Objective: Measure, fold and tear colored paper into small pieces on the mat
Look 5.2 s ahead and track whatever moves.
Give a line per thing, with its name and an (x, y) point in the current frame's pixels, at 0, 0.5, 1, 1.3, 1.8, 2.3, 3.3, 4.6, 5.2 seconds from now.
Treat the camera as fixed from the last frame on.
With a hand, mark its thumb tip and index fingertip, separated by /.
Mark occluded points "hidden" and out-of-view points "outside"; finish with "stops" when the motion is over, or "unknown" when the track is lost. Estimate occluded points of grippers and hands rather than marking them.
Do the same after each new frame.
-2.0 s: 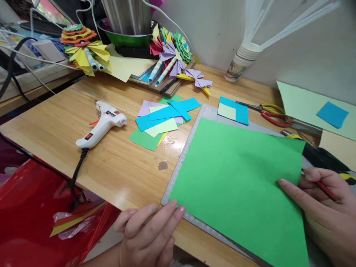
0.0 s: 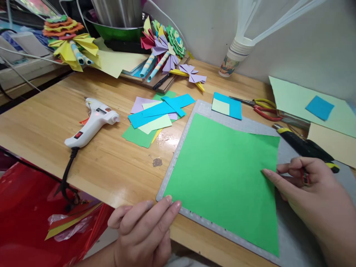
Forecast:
red pencil: (305, 177) (302, 175) (319, 176) (332, 176) (232, 143) (226, 107) (205, 127) (251, 160) (252, 160)
left hand: (160, 221)/(178, 207) (161, 218)/(179, 206) (162, 218)/(181, 206) (162, 220)/(180, 207) (178, 212)/(186, 200) (186, 186)/(185, 188) (184, 181)/(183, 187) (193, 178)/(199, 163) (236, 168)/(224, 155)

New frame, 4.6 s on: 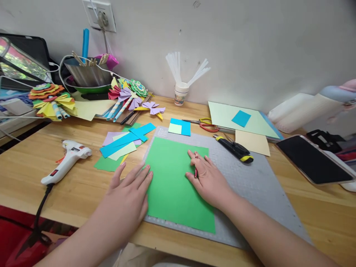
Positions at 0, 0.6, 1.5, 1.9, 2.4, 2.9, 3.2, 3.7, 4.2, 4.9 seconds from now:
red pencil: (196, 167) (197, 166) (197, 166) (197, 166) (197, 166) (197, 167) (197, 167) (198, 166) (198, 166) (152, 164)
left hand: (148, 189)/(155, 177) (179, 175)/(174, 167) (174, 179)/(168, 154) (164, 191)/(164, 163) (161, 248)/(167, 201) (147, 236)/(163, 215) (144, 235)/(162, 216) (150, 236)/(160, 214) (139, 232)/(164, 207) (155, 220)/(164, 207)
right hand: (187, 174)/(189, 170) (189, 173)/(189, 168) (189, 173)/(191, 168) (189, 173)/(191, 168) (190, 173)/(191, 169) (190, 173)/(191, 169) (190, 173)/(191, 169) (189, 173)/(192, 170) (189, 174)/(192, 170) (142, 166)/(139, 169)

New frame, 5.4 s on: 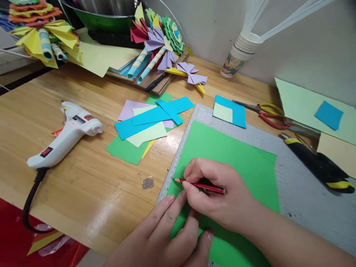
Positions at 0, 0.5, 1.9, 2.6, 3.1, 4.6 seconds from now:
red pencil: (200, 185) (200, 185) (201, 186) (226, 163) outside outside
left hand: (194, 253)/(206, 234) (192, 255)/(205, 236) (194, 253)/(206, 233) (188, 263)/(205, 229) (170, 248)/(204, 235) (166, 244)/(202, 233)
right hand: (188, 184)/(200, 195) (188, 184)/(201, 195) (187, 184)/(201, 193) (216, 163)/(211, 156) outside outside

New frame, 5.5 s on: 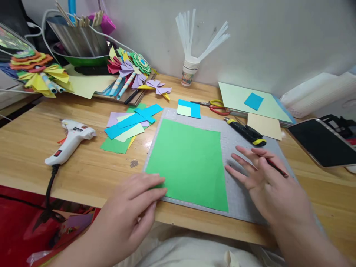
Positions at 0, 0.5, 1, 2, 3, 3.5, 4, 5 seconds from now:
large green paper sheet: (187, 162) (190, 161) (251, 161) (216, 163) (206, 151) (206, 152) (208, 151) (211, 151)
red pencil: (273, 165) (236, 159) outside (273, 216) (259, 157) (256, 156) (259, 157) (274, 150)
left hand: (151, 201)/(168, 192) (160, 203)/(171, 194) (184, 177)/(196, 145) (222, 194)/(223, 196) (237, 196)/(251, 187) (241, 202)/(256, 189) (241, 202)/(257, 191) (244, 202)/(254, 191)
right hand: (257, 155)/(255, 154) (222, 158)/(233, 155) (347, 166)/outside (271, 210)/(260, 204) (246, 161)/(254, 157) (246, 161)/(252, 156) (249, 162)/(256, 157) (268, 145)/(264, 151)

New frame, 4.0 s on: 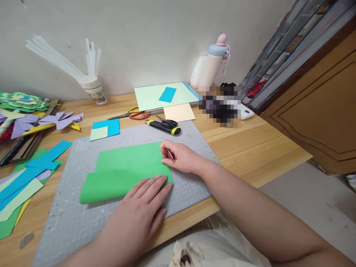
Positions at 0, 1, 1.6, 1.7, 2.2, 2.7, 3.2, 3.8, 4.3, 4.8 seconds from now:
red pencil: (169, 154) (172, 145) (173, 149) stops
right hand: (165, 162)/(165, 156) (164, 144)/(167, 149) (166, 159)/(165, 152) (167, 160)/(165, 153) (167, 159)/(165, 153) (168, 159)/(165, 153) (168, 157)/(165, 153) stops

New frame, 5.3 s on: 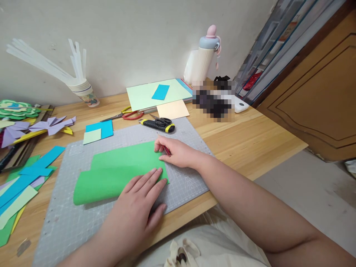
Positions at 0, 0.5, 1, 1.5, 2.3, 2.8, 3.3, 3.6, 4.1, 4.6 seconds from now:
red pencil: (166, 149) (166, 149) (166, 150) (166, 150) (169, 166) (171, 173) (174, 172) (174, 170) stops
right hand: (162, 158)/(158, 153) (162, 158)/(158, 152) (162, 159)/(158, 152) (162, 159)/(157, 153) (170, 166)/(160, 165) (175, 175)/(161, 167) (176, 173)/(167, 174) (177, 173)/(170, 173) (177, 172)/(172, 171) (178, 171)/(172, 170)

